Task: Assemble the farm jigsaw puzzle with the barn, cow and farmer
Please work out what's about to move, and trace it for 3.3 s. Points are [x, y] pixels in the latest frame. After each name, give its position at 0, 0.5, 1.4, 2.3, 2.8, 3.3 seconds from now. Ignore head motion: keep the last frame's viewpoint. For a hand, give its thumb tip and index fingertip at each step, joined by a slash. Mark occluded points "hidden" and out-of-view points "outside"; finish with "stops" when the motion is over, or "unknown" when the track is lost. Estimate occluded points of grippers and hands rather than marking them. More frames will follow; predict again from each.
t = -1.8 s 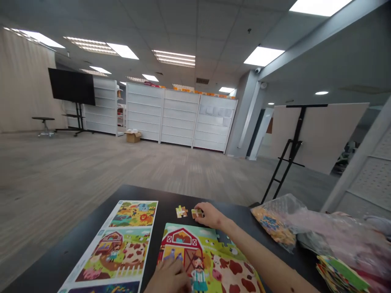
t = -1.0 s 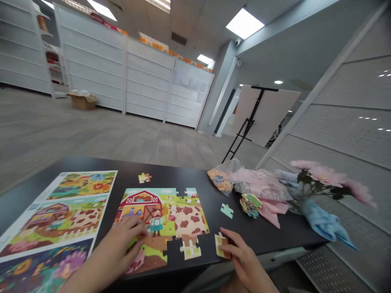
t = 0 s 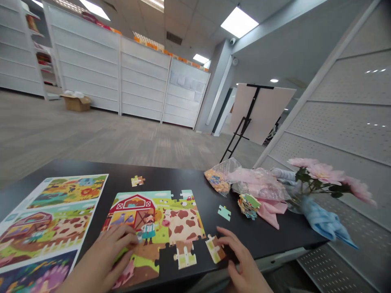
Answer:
corner puzzle piece with white fence: [215, 249] [216, 258] [203, 248] stops
yellow and brown puzzle piece: [137, 181] [137, 181] [137, 181] [165, 260] [166, 258] hidden
left hand: [134, 249]/[139, 247] [133, 250]/[139, 247] [131, 246]/[137, 247] [132, 244]/[135, 249] [129, 250]/[137, 251] [146, 281]/[165, 265]
right hand: [227, 260]/[216, 243] [225, 271]/[211, 250] [156, 197]/[154, 191] [174, 269]/[157, 259] [174, 267]/[166, 263] [211, 229]/[208, 224]

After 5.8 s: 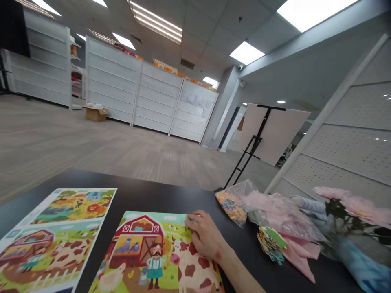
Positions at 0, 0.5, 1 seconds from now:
right hand: [196, 233]/[183, 225] [193, 233]/[184, 223] [190, 217]/[190, 208]

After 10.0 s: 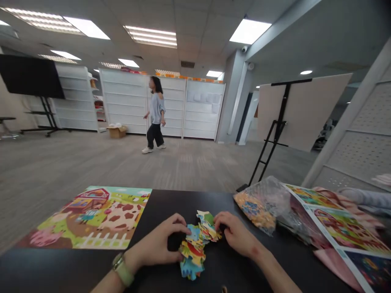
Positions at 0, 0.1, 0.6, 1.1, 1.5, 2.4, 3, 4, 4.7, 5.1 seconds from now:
bunch of colorful puzzle pieces: [197, 243] [198, 244] [199, 245] [205, 246] [207, 237] [198, 233] [203, 235] [208, 239] [242, 225] [242, 225]
blue and yellow elephant puzzle piece: hidden hidden hidden hidden hidden hidden [190, 238] [199, 258] [197, 235] [194, 228]
left hand: [185, 261]/[193, 236] [184, 257]/[193, 226] [173, 257]/[193, 225] [194, 256]/[198, 225] [190, 264]/[194, 222] [191, 228]/[191, 216] [192, 237]/[194, 221] [200, 246]/[196, 234] [198, 233]/[191, 231] [202, 240]/[192, 225]
right hand: [229, 234]/[216, 232] [225, 229]/[213, 219] [234, 244]/[216, 226] [211, 271]/[204, 231] [223, 239]/[222, 229] [203, 237]/[203, 227] [210, 231]/[205, 216] [209, 238]/[202, 226] [203, 241]/[201, 220] [204, 233]/[200, 224]

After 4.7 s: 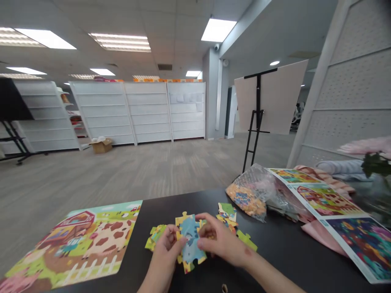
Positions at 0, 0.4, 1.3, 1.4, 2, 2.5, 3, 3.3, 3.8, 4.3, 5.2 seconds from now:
bunch of colorful puzzle pieces: [227, 216] [227, 216] [227, 216] [227, 216] [227, 216] [227, 216] [227, 216] [227, 216] [227, 216] [196, 233] [199, 234]
blue and yellow elephant puzzle piece: [188, 238] [185, 231] [182, 238] [183, 239] [184, 240] [185, 242] [189, 244] outside stops
blue and yellow elephant puzzle piece: hidden [200, 239] [203, 240] [204, 241] [203, 242] [203, 246] [205, 249] [198, 288] [200, 289] stops
left hand: [188, 236]/[183, 235] [193, 242]/[184, 228] [189, 236]/[185, 231] [189, 236]/[186, 232] [190, 238]/[186, 233] [197, 252]/[188, 235] [187, 240]/[182, 226] [162, 223]/[164, 219] [172, 248]/[176, 235] [181, 268]/[180, 266] [170, 251]/[175, 229]
right hand: [194, 243]/[192, 222] [195, 234]/[191, 226] [198, 240]/[194, 223] [197, 241]/[196, 227] [199, 241]/[199, 228] [202, 225]/[197, 233] [194, 233]/[195, 238] [189, 275]/[187, 279] outside/[192, 272] [218, 247]/[205, 234] [220, 225]/[220, 216]

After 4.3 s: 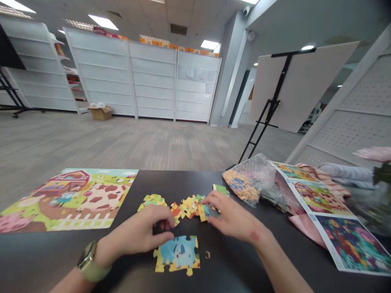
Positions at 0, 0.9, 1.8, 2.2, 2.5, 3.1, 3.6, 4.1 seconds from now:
bunch of colorful puzzle pieces: [192, 208] [193, 209] [209, 208] [216, 206] [217, 206] [222, 203] stops
yellow, teal and grey puzzle piece: [198, 211] [198, 211] [198, 211] [193, 213] [175, 230] [174, 224] [125, 260] [122, 261]
left hand: [170, 234]/[170, 232] [161, 218]/[168, 200] [178, 223]/[189, 210] [192, 213]/[201, 203] [177, 215]/[189, 221] [170, 215]/[180, 208] [130, 248]/[139, 237] [157, 212]/[163, 191]
right hand: [208, 222]/[198, 209] [213, 204]/[214, 196] [225, 183]/[221, 179] [226, 188]/[222, 191] [224, 197]/[222, 198] [177, 228]/[174, 208] [190, 250]/[192, 233] [181, 221]/[178, 209]

